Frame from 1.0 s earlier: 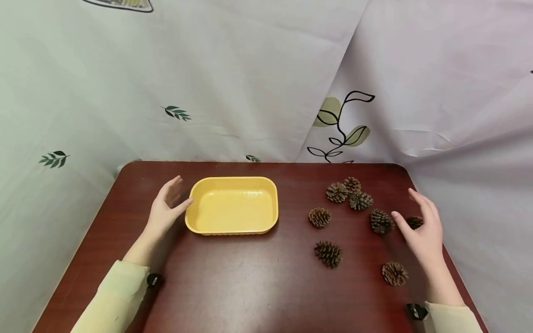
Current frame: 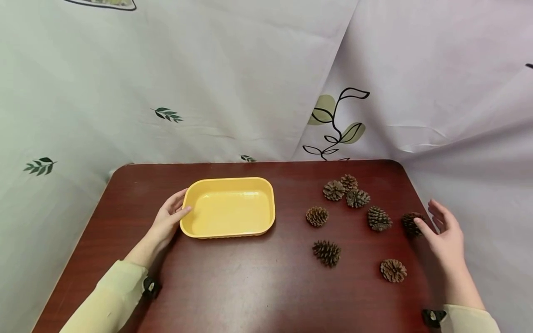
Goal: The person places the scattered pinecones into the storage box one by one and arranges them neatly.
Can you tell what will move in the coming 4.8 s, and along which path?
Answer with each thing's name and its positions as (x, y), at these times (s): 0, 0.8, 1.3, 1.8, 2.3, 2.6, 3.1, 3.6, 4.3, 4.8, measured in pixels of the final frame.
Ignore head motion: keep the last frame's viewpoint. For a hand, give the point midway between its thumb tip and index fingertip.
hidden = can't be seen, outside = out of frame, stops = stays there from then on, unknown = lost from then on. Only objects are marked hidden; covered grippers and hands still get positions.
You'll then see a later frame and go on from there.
brown pinecone: (412, 224) (414, 222) (413, 221) (413, 222) (416, 212) (406, 204) (374, 190) (338, 185) (302, 187) (272, 193)
right hand: (423, 210) (418, 218) (416, 221) (416, 221) (418, 212) (411, 203) (377, 188) (341, 182) (298, 184) (268, 190)

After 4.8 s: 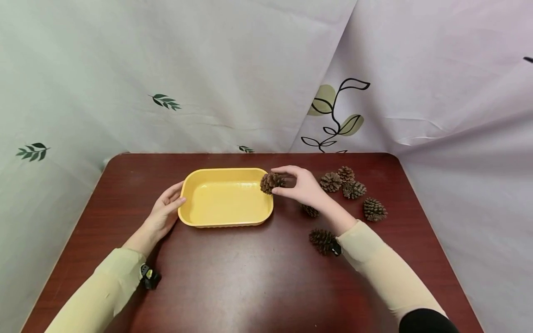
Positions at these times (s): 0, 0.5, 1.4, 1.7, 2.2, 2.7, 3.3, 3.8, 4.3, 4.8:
brown pinecone: (272, 183) (247, 192) (213, 205) (209, 209) (203, 212) stops
right hand: (267, 181) (240, 190) (202, 205) (197, 210) (191, 215) (186, 214) (195, 207) (220, 198) (262, 198) (302, 202)

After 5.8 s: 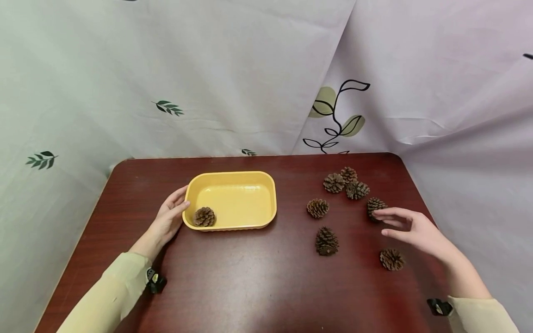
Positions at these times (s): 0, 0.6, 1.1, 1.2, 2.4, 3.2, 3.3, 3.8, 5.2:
brown pinecone: (391, 260) (391, 260) (391, 260) (391, 260) (385, 248) (347, 214) (341, 212) (315, 205) (252, 202)
right hand: (375, 224) (397, 241) (398, 252) (396, 253) (380, 247) (342, 211) (336, 209) (310, 204) (242, 202)

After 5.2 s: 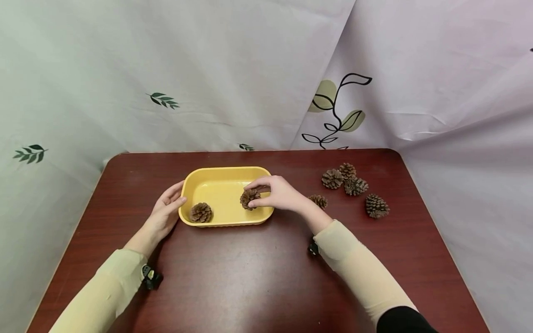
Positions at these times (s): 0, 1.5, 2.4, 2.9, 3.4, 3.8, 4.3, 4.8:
brown pinecone: (250, 199) (223, 211) (220, 213) stops
right hand: (240, 198) (209, 214) (208, 213) (213, 211) (226, 215) (247, 213) (277, 211) (304, 214)

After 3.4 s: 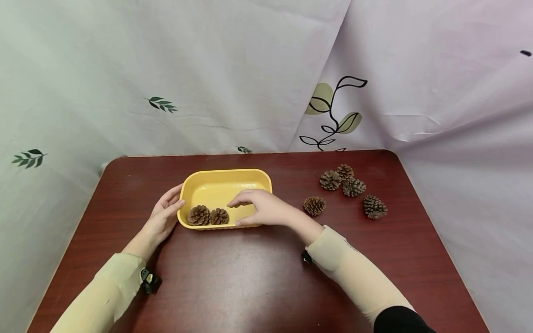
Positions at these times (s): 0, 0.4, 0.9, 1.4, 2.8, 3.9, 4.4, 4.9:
brown pinecone: (324, 236) (324, 236) (324, 236) (324, 236) (323, 237) (321, 229) (311, 221) (294, 207)
right hand: (225, 217) (246, 215) (276, 212) (302, 216) (321, 231) (319, 223) (308, 215) (291, 204)

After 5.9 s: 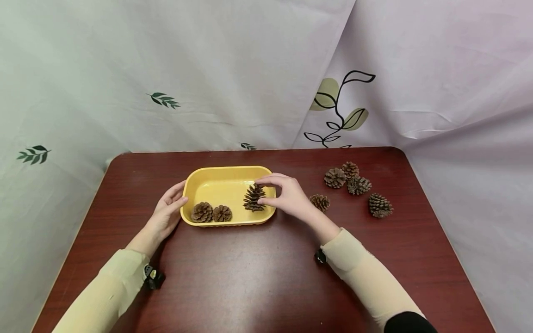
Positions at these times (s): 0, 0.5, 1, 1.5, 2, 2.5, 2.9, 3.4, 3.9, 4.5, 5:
brown pinecone: (254, 198) (245, 203) (242, 203) (240, 205) (240, 206) (241, 208) (241, 208) (241, 210) stops
right hand: (251, 192) (239, 199) (234, 201) (232, 203) (231, 204) (231, 203) (231, 207) (228, 209) (249, 198) (286, 191) (309, 197)

